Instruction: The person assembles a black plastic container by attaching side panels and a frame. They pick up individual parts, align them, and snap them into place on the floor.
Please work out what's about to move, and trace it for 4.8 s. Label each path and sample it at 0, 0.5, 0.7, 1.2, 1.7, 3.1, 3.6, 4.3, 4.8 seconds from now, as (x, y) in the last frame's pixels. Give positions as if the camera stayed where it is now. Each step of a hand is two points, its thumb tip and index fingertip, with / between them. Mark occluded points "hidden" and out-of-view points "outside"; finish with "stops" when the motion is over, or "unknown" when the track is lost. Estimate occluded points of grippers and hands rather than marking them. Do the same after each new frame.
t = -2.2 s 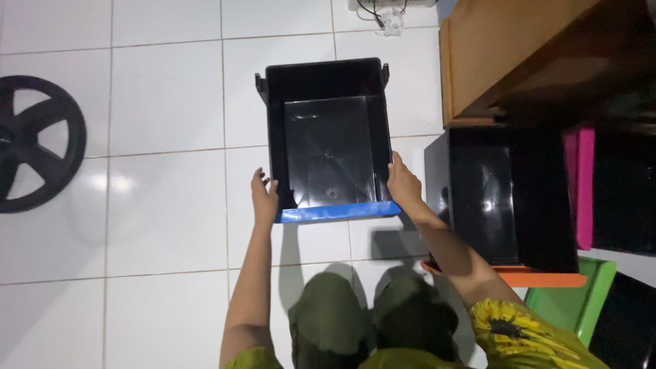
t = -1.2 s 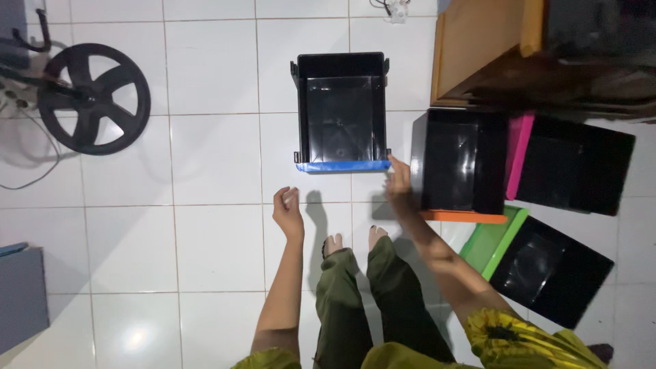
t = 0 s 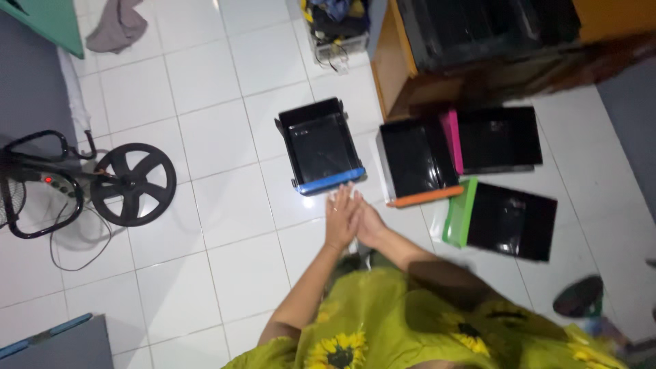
black rectangular plastic frame: (466, 21) (466, 21) (466, 21) (466, 21) (466, 21) (460, 17) (413, 31) (314, 69) (292, 119)
left hand: (358, 212)/(359, 195) (359, 194)/(349, 180) (366, 186)/(358, 175) (398, 127)/(392, 122) (403, 112)/(400, 110) (400, 112)/(399, 115) (382, 95)/(381, 93) (309, 153)/(320, 149) (268, 206)/(287, 198)
right hand: (355, 191)/(336, 190) (399, 184)/(381, 179) (426, 178)/(412, 172) (471, 111)/(460, 108) (457, 80)/(449, 84) (460, 72)/(461, 68) (438, 105)/(441, 89) (374, 174)/(372, 146) (454, 153)/(431, 138)

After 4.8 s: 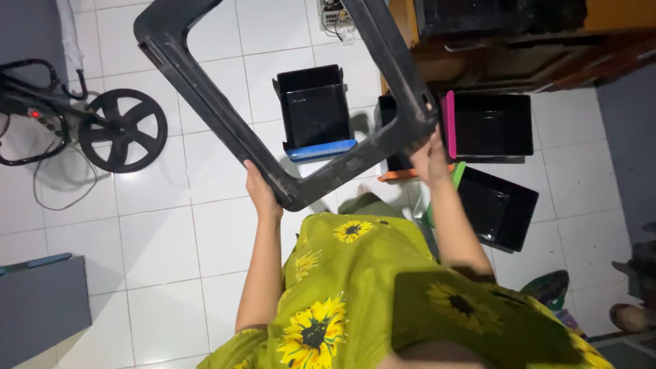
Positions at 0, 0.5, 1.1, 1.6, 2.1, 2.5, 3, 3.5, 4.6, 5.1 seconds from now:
black rectangular plastic frame: (287, 82) (325, 134) (339, 160) (323, 128) (319, 131) (313, 127) (307, 122) (305, 118) (305, 122) (306, 129)
left hand: (247, 163)/(267, 159) (270, 194)/(290, 196) (298, 189)/(302, 199) (281, 151)/(285, 159) (287, 154)/(279, 152) (284, 151)/(276, 148) (280, 147)/(271, 144) (275, 143)/(267, 139) (270, 143)/(264, 143) (269, 160)/(269, 159)
right hand: (437, 136)/(418, 119) (412, 167)/(422, 146) (383, 178)/(402, 153) (362, 155)/(374, 137) (354, 150)/(368, 129) (346, 144)/(358, 126) (340, 138)/(351, 120) (338, 135)/(351, 116) (342, 135)/(353, 123) (349, 145)/(352, 149)

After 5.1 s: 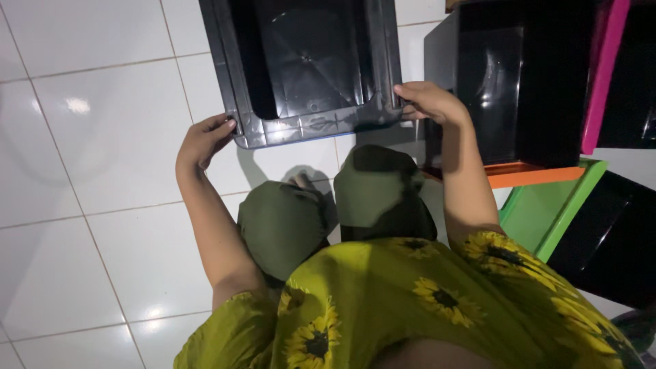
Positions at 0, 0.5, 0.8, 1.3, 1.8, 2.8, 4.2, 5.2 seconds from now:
black rectangular plastic frame: (305, 49) (313, 51) (314, 51) (307, 43) (300, 30) (319, 33) stops
left hand: (231, 123)/(232, 117) (234, 123)/(236, 116) (240, 127)/(230, 109) (230, 112)/(234, 113) (224, 74)/(205, 52) (221, 68)/(206, 45) (233, 82)/(292, 70) (401, 58)/(493, 53)
right hand: (397, 87)/(398, 93) (399, 94)/(400, 92) (401, 94)/(400, 91) (421, 52)/(417, 47) (370, 6)/outside outside (296, 118)/(291, 88) (383, 335)/(324, 182)

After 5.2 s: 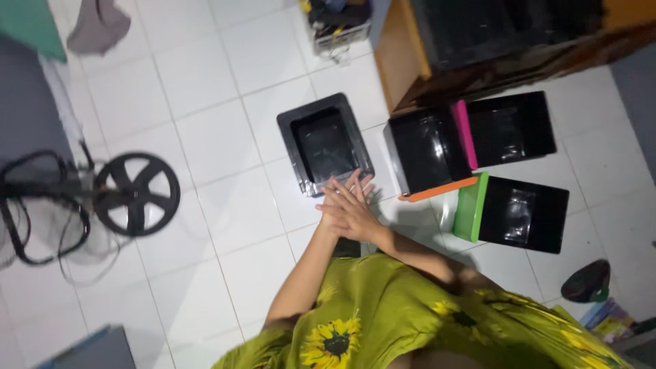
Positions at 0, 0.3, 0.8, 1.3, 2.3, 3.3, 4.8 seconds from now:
narrow black plastic side panel: hidden hidden hidden hidden hidden outside (512, 84)
left hand: (333, 181)/(359, 174) (353, 196)/(379, 185) (455, 226)/(469, 224) (468, 238)/(480, 236) (499, 173)/(506, 174) (576, 116)/(584, 115) (553, 112)/(553, 102)
right hand: (328, 229)/(315, 207) (397, 221)/(400, 198) (495, 254)/(501, 239) (508, 258)/(508, 247) (543, 185)/(531, 181) (612, 38)/(596, 39) (585, 118)/(574, 112)

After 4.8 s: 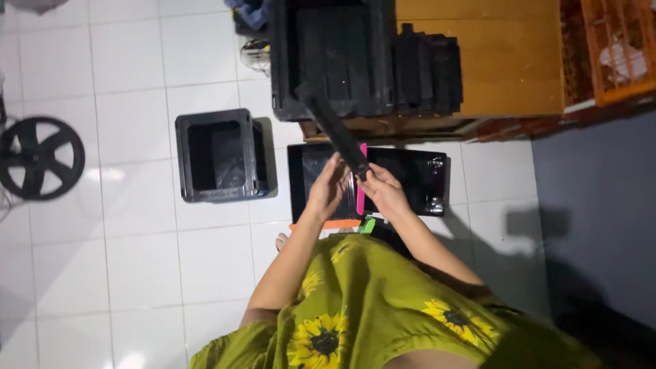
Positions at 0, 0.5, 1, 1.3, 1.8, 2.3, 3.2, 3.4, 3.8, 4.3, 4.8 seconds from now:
narrow black plastic side panel: (333, 128) (251, 184) (188, 227) (153, 263) (130, 319) (134, 297) (133, 226) (130, 224) (134, 214) (173, 202) (229, 191)
left hand: (331, 161)/(341, 153) (246, 214)/(257, 198) (178, 268)/(185, 248) (148, 298)/(151, 277) (127, 351)/(105, 335) (113, 317)/(88, 303) (108, 245)/(90, 224) (107, 241)/(93, 220) (118, 224)/(112, 204) (161, 208)/(154, 187) (200, 220)/(201, 208)
right hand: (371, 173)/(367, 166) (302, 216)/(297, 208) (243, 255)/(238, 248) (201, 282)/(196, 278) (132, 329)/(133, 314) (113, 344)/(112, 297) (116, 238)/(119, 218) (117, 233)/(130, 216) (118, 230)/(123, 206) (164, 208)/(169, 196) (225, 197)/(232, 188)

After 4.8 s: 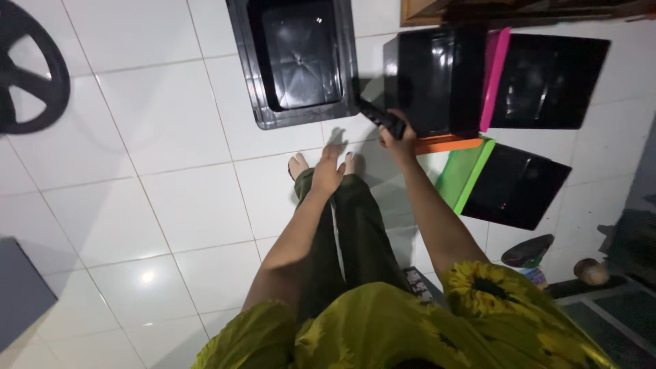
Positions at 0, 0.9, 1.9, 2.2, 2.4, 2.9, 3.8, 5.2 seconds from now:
narrow black plastic side panel: (380, 117) (361, 119) (335, 99) (336, 97) (337, 95) stops
left hand: (344, 164)/(340, 146) (348, 167)/(345, 151) (343, 110)/(334, 100) (349, 102)/(342, 95) (348, 97)/(343, 95) (349, 103)/(343, 87) (330, 111)/(322, 101) (337, 243)/(328, 225)
right hand: (382, 128)/(388, 113) (366, 127)/(372, 113) (338, 100)/(337, 83) (334, 101)/(341, 86) (338, 96)/(340, 85) (335, 94)/(339, 83) (336, 116)/(356, 82) (394, 245)/(394, 222)

